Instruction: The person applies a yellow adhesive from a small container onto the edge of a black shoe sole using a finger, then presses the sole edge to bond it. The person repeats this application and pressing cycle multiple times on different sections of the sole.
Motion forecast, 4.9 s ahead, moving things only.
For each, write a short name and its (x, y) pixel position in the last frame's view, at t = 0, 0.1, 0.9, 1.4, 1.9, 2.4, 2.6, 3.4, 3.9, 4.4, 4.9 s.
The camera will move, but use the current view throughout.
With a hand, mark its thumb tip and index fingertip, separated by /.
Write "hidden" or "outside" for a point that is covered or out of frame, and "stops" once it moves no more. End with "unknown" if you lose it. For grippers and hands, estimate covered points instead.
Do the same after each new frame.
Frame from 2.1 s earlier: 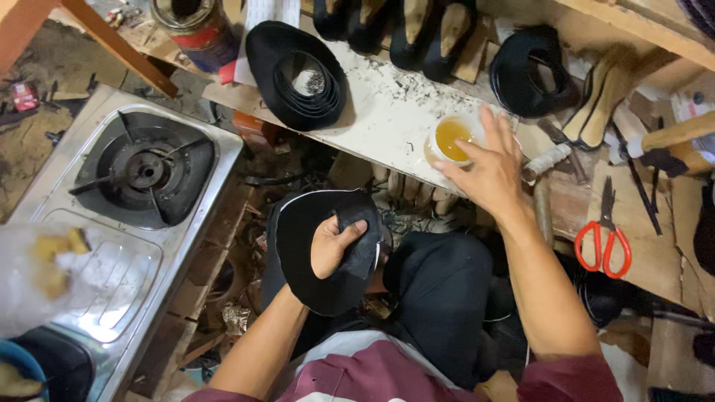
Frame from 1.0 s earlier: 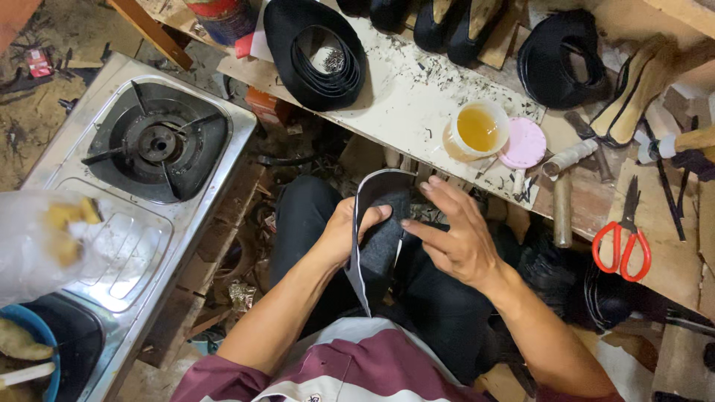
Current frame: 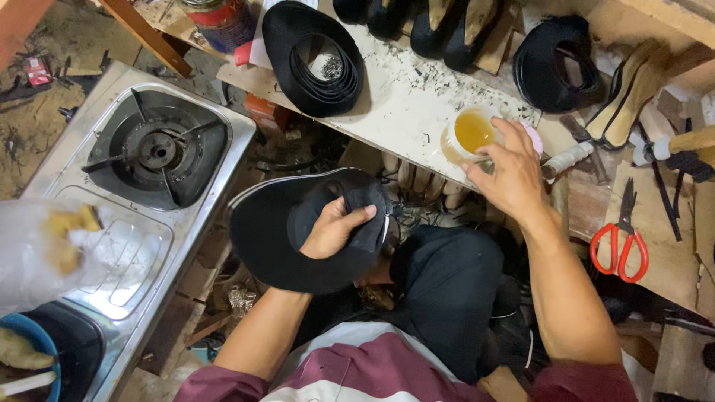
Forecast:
black shoe upper: (307, 232) (330, 247) (364, 257) (349, 232) (354, 244) (364, 251) (367, 241) (361, 236) (361, 220) (336, 221) (338, 222)
left hand: (373, 208)/(375, 207) (373, 207)/(376, 205) (380, 200)/(383, 190) (340, 157)/(344, 159) (364, 178)/(363, 173) (377, 184)/(379, 182) (372, 176)/(369, 185) (375, 194)/(389, 195) (375, 185)/(367, 215) (368, 205)/(350, 222) (366, 211)/(378, 220)
right hand: (467, 168)/(480, 150) (463, 172)/(471, 160) (420, 242)/(400, 230) (457, 165)/(467, 137) (437, 204)/(441, 188) (424, 234)/(402, 223) (412, 244)/(410, 211) (425, 231)/(406, 219) (414, 230)/(414, 198) (447, 185)/(451, 171) (424, 241)/(403, 228)

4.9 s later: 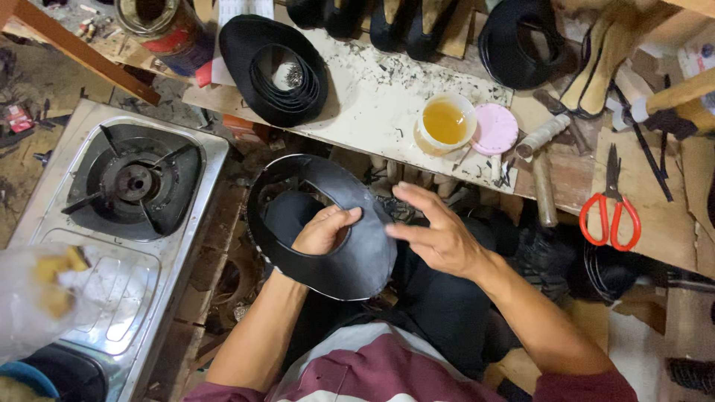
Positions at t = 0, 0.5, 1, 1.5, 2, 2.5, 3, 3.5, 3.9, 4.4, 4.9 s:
black shoe upper: (326, 229) (321, 222) (319, 233) (312, 229) (314, 232) (318, 237) (335, 243) (351, 244) (352, 244) (355, 233) (346, 230)
left hand: (352, 214)/(366, 221) (348, 198)/(361, 197) (362, 216)/(371, 244) (354, 214)/(367, 220) (360, 218)/(375, 221) (361, 212)/(372, 229) (344, 207)/(360, 209) (363, 207)/(376, 200) (367, 214)/(369, 231) (364, 198)/(379, 219) (360, 207)/(352, 228)
right hand: (413, 236)/(388, 226) (414, 236)/(396, 227) (417, 170)/(423, 142) (430, 204)/(427, 193) (416, 235)/(395, 227) (414, 242)/(395, 233) (440, 158)/(449, 137) (404, 231)/(389, 210) (417, 216)/(397, 207) (397, 229)/(394, 191) (427, 177)/(433, 158)

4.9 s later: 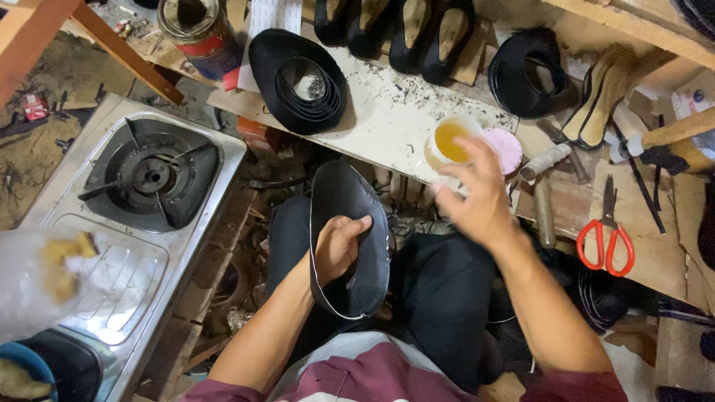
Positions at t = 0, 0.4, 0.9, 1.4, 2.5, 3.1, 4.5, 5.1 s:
black shoe upper: (350, 238) (363, 246) (356, 227) (348, 228) (354, 223) (358, 222) outside (467, 358)
left hand: (366, 216)/(357, 236) (383, 228)/(367, 263) (377, 226)/(383, 230) (371, 221)/(370, 234) (389, 227)/(373, 243) (378, 247)/(381, 240) (312, 182)/(308, 166) (330, 181)/(329, 161)
right hand: (433, 192)/(440, 174) (411, 232)/(398, 209) (404, 242)/(403, 207) (420, 211)/(423, 190) (426, 247)/(409, 236) (407, 300)/(451, 267) (405, 384)/(429, 360) (443, 395)/(464, 377)

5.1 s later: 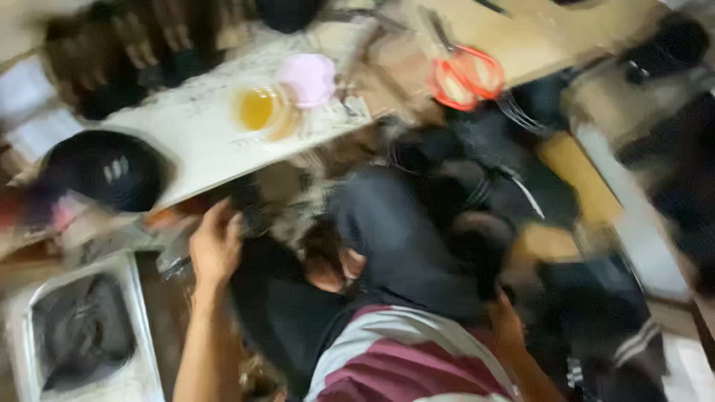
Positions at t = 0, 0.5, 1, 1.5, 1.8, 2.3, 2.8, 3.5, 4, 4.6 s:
black shoe upper: hidden (123, 172) (232, 274) (303, 279) (292, 286) (278, 288) (285, 292) (267, 271) (273, 235) (290, 238)
left hand: (237, 216)/(224, 200) (211, 198)/(171, 178) (262, 225)/(253, 221) (313, 232)/(309, 226) (313, 229)/(306, 226) (322, 237)/(316, 238) (315, 246)/(305, 231) (295, 248)/(289, 221) (302, 230)/(303, 203) (306, 237)/(301, 210)
right hand: (481, 294)/(490, 265) (478, 222)/(485, 197) (395, 209)/(388, 187) (335, 212)/(325, 188) (337, 207)/(327, 182) (342, 207)/(333, 188) (335, 229)/(314, 206) (299, 129)/(299, 106) (326, 203)/(292, 212) (351, 219)/(318, 231)

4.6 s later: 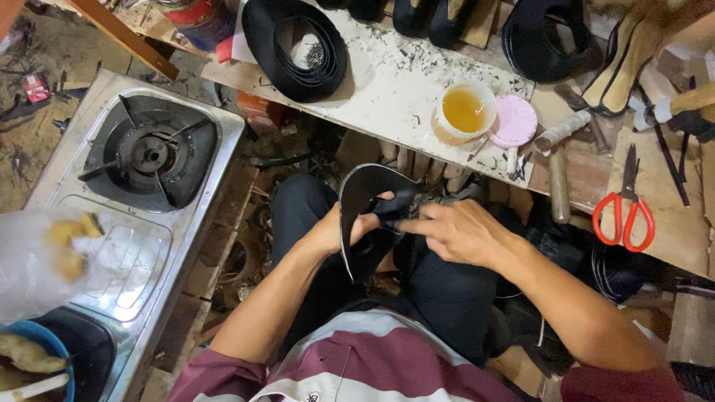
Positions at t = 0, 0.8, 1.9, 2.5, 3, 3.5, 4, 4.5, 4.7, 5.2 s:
black shoe upper: (371, 214) (364, 218) (371, 229) (381, 223) (361, 217) (364, 233) (375, 246) (370, 271) (373, 267) (366, 238)
left hand: (377, 221)/(390, 198) (355, 216)/(363, 180) (387, 205)/(389, 179) (371, 203)/(385, 174) (376, 198)/(379, 166) (379, 198)/(372, 171) (381, 213)/(378, 189) (384, 220)/(388, 210) (390, 225)/(389, 216) (385, 209)/(381, 203)
right hand: (429, 240)/(396, 227) (454, 161)/(455, 139) (408, 242)/(387, 220) (403, 241)/(392, 225) (416, 249)/(392, 225) (392, 221)/(407, 179) (394, 217)/(413, 177) (394, 223)/(407, 180) (395, 228)/(406, 178) (395, 230)/(409, 182)

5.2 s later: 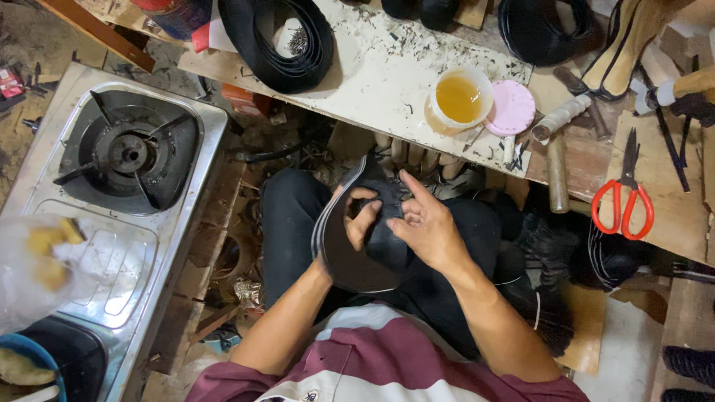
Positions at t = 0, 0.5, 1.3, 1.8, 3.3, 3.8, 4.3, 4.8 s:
black shoe upper: (361, 232) (373, 231) (353, 205) (346, 204) (294, 176) (353, 229) (359, 224) (356, 218)
left hand: (379, 202)/(375, 196) (364, 203)/(366, 192) (356, 185)/(366, 175) (372, 202)/(388, 196) (344, 176)/(349, 169) (364, 175)/(376, 181) (364, 175)/(372, 177) (326, 161)/(327, 143)
right hand: (389, 224)/(403, 173) (389, 206)/(403, 164) (416, 205)/(411, 183) (410, 204)/(393, 187) (449, 139)/(463, 124) (402, 209)/(380, 183) (409, 214)/(385, 203) (433, 158)/(429, 140)

